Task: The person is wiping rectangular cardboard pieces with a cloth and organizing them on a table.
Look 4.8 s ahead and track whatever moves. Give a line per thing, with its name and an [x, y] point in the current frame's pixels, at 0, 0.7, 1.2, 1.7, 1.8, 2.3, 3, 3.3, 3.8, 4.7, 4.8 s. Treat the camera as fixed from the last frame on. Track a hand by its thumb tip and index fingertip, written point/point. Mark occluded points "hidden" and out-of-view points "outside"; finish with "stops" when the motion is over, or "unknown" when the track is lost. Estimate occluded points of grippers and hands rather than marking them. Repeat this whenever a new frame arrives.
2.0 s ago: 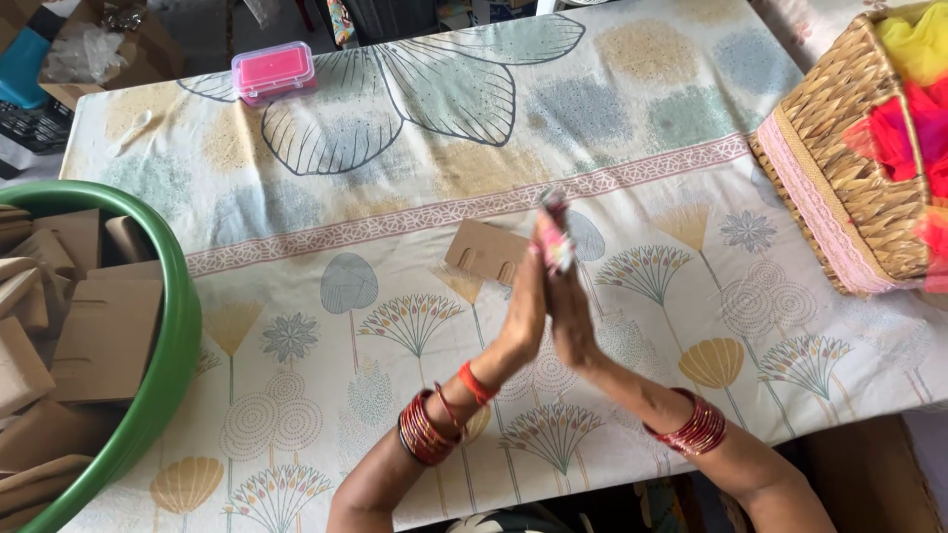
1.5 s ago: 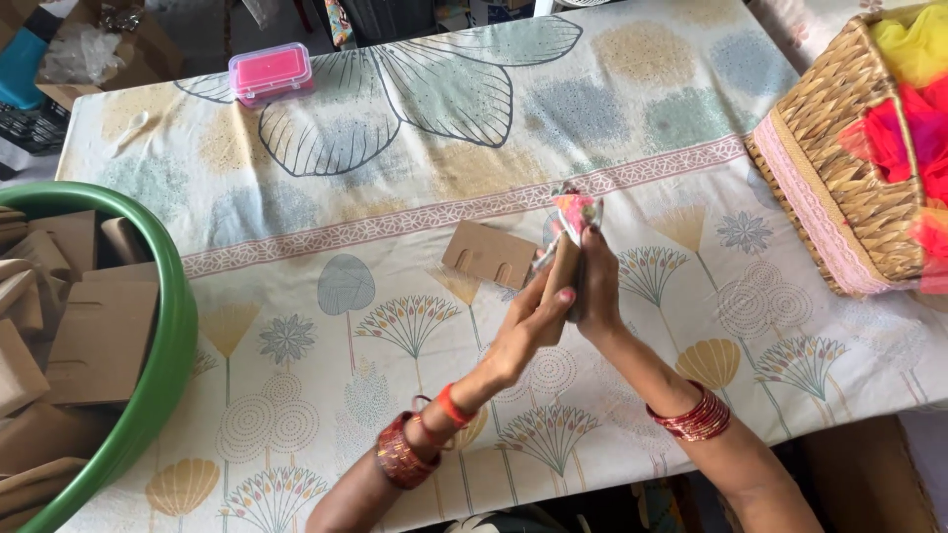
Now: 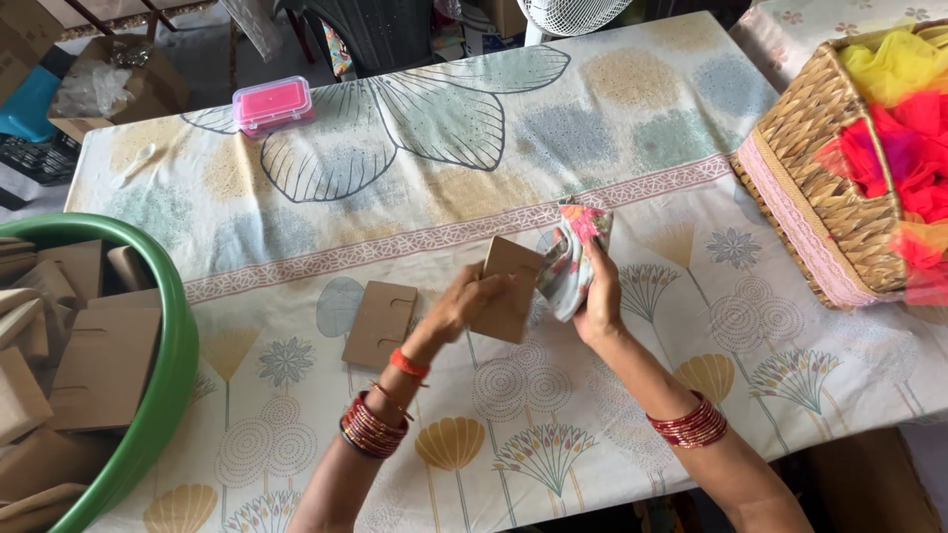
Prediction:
floral wiping cloth: [572, 259] [549, 250] [568, 241] [573, 236] [554, 252] [562, 253] [525, 282] [566, 251] [571, 248] [591, 229] [580, 238]
rectangular cardboard piece: [507, 289] [536, 303] [553, 279] [556, 279] [538, 282] [541, 278] [515, 253] [546, 276] [549, 281] [566, 299] [557, 290]
left hand: [508, 288]/[510, 283] [524, 277]/[533, 250] [546, 285]/[537, 245] [549, 297]/[537, 257] [537, 288]/[524, 245] [533, 279]/[530, 244] [493, 261]/[527, 248] [536, 270]/[540, 246] [542, 281]/[544, 249] [553, 286]/[561, 259] [544, 277]/[552, 251]
right hand: [589, 247]/[567, 236] [542, 288]/[543, 249] [557, 282]/[547, 247] [571, 274]/[546, 271] [561, 287]/[538, 277] [554, 295]/[538, 263] [532, 316]/[530, 269] [557, 286]/[548, 266] [562, 290]/[551, 271] [575, 271]/[564, 253] [567, 281]/[558, 252]

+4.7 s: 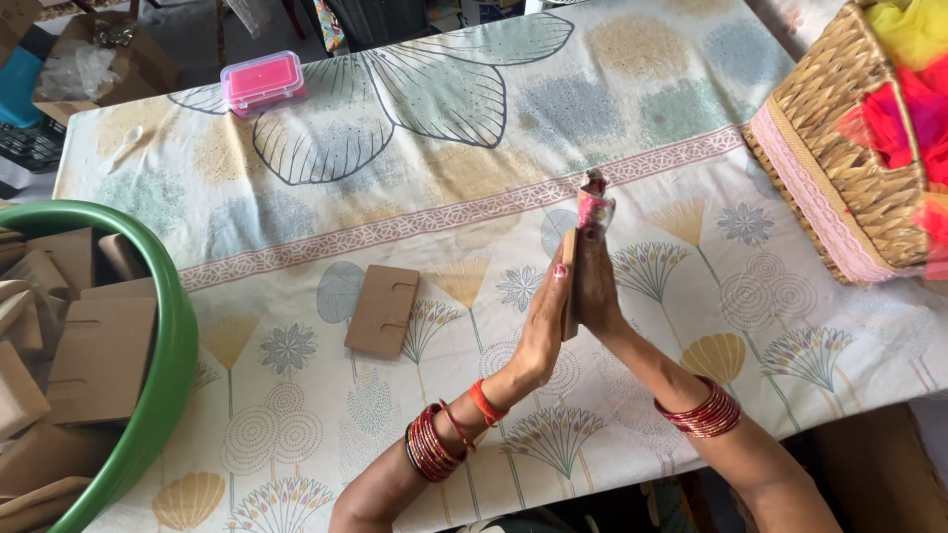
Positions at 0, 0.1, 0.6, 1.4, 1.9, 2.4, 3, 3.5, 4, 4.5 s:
floral wiping cloth: [594, 210] [582, 219] [574, 223] [519, 267] [505, 280] [538, 249] [552, 246] [566, 244] [544, 257] [545, 263]
rectangular cardboard piece: [569, 281] [560, 273] [555, 277] [525, 240] [512, 255] [530, 264] [511, 266] [529, 281] [495, 253] [509, 268]
left hand: [556, 269]/[564, 241] [547, 260]/[554, 233] [541, 265]/[549, 237] [498, 252]/[534, 248] [483, 247]/[501, 235] [513, 250]/[546, 243] [512, 253]/[500, 232] [525, 264]/[504, 231] [476, 240]/[475, 221] [495, 256]/[458, 230]
right hand: [577, 253]/[566, 235] [569, 263]/[560, 234] [559, 269]/[554, 246] [526, 296]/[540, 243] [515, 315]/[510, 261] [537, 286]/[542, 236] [562, 258]/[545, 264] [565, 245]/[549, 246] [575, 234]/[539, 225] [557, 260]/[524, 250]

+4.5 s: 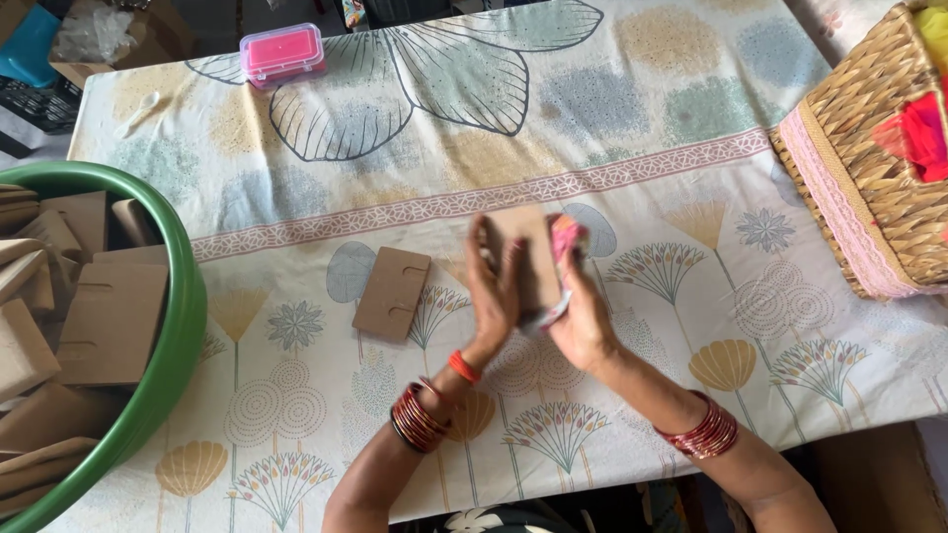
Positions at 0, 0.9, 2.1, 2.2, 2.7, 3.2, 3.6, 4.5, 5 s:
floral wiping cloth: [563, 255] [512, 297] [535, 262] [577, 224] [563, 227] [561, 228] [530, 262] [514, 281] [514, 286]
rectangular cardboard piece: [524, 258] [459, 222] [526, 278] [562, 292] [555, 291] [553, 292] [533, 297] [518, 250] [510, 245]
left hand: [512, 245]/[475, 217] [447, 218]/[420, 199] [512, 262]/[544, 255] [536, 273]/[563, 262] [532, 271]/[546, 244] [532, 267]/[562, 260] [518, 265]/[551, 258] [509, 260]/[539, 238] [484, 239]/[521, 220]
right hand: [576, 252]/[542, 240] [539, 290]/[520, 294] [548, 279]/[543, 243] [568, 259]/[554, 249] [558, 263]/[542, 239] [551, 266]/[561, 221] [535, 281]/[543, 232] [515, 313]/[514, 264] [511, 314]/[506, 269]

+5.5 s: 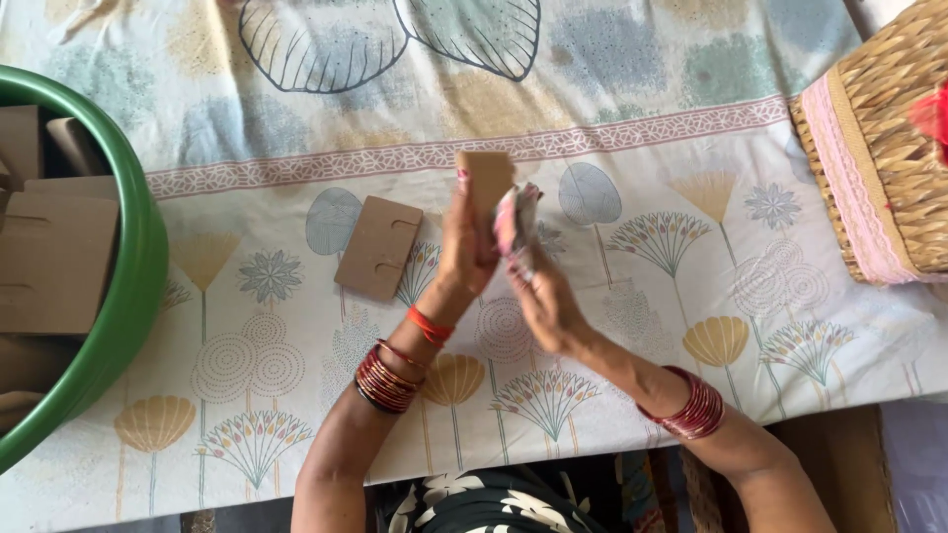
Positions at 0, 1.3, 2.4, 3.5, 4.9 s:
floral wiping cloth: [517, 225] [527, 221] [547, 197] [534, 205] [571, 179]
rectangular cardboard piece: [487, 192] [503, 198] [529, 238] [519, 254] [534, 235]
left hand: [455, 181]/[509, 172] [484, 202]/[495, 187] [492, 209]/[526, 222] [487, 213]/[527, 211] [515, 222]/[539, 186]
right hand: [517, 261]/[521, 213] [539, 251]/[521, 213] [534, 231]/[521, 194] [538, 234]/[523, 201] [559, 221]/[554, 174]

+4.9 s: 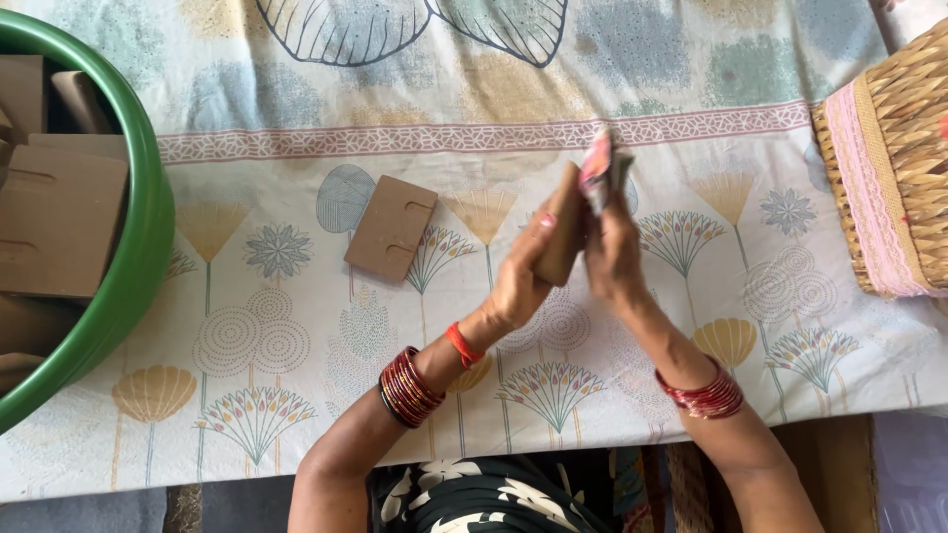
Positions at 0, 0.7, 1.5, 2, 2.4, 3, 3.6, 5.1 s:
floral wiping cloth: [601, 172] [546, 220] [580, 193] [574, 198] [542, 219] [579, 198] [615, 177] [635, 168]
rectangular cardboard piece: [560, 227] [551, 180] [552, 249] [547, 244] [553, 177] [547, 249] [567, 230] [586, 214]
left hand: [543, 212]/[568, 176] [513, 198]/[558, 188] [532, 212]/[569, 196] [523, 205]/[563, 195] [502, 197]/[543, 193] [524, 211]/[560, 205] [544, 207]/[578, 179] [577, 230]/[556, 187]
right hand: [585, 214]/[585, 165] [558, 249]/[552, 197] [560, 235]/[554, 191] [558, 238]/[555, 186] [533, 256]/[508, 220] [555, 238]/[551, 189] [586, 220]/[598, 169] [623, 210]/[596, 202]

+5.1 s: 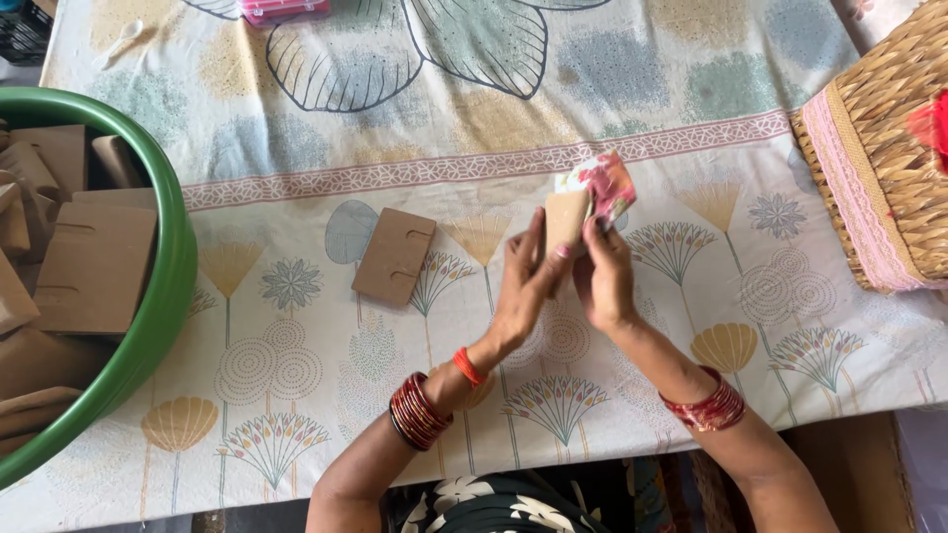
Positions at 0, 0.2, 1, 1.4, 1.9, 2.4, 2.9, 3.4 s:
floral wiping cloth: [603, 188] [578, 211] [531, 245] [511, 258] [513, 260] [522, 249] [541, 242] [552, 242]
rectangular cardboard piece: [564, 234] [550, 224] [532, 201] [506, 201] [518, 202] [528, 203] [522, 211] [530, 213]
left hand: [556, 248]/[536, 212] [551, 243]/[531, 207] [499, 235]/[540, 231] [486, 223]/[530, 224] [493, 227]/[534, 220] [501, 232]/[537, 217] [512, 236]/[539, 211] [525, 241]/[524, 199]
right hand: [596, 227]/[571, 222] [558, 259]/[538, 253] [528, 280]/[531, 228] [522, 296]/[514, 242] [521, 298]/[518, 243] [522, 292]/[523, 235] [532, 299]/[538, 222] [551, 295]/[542, 231]

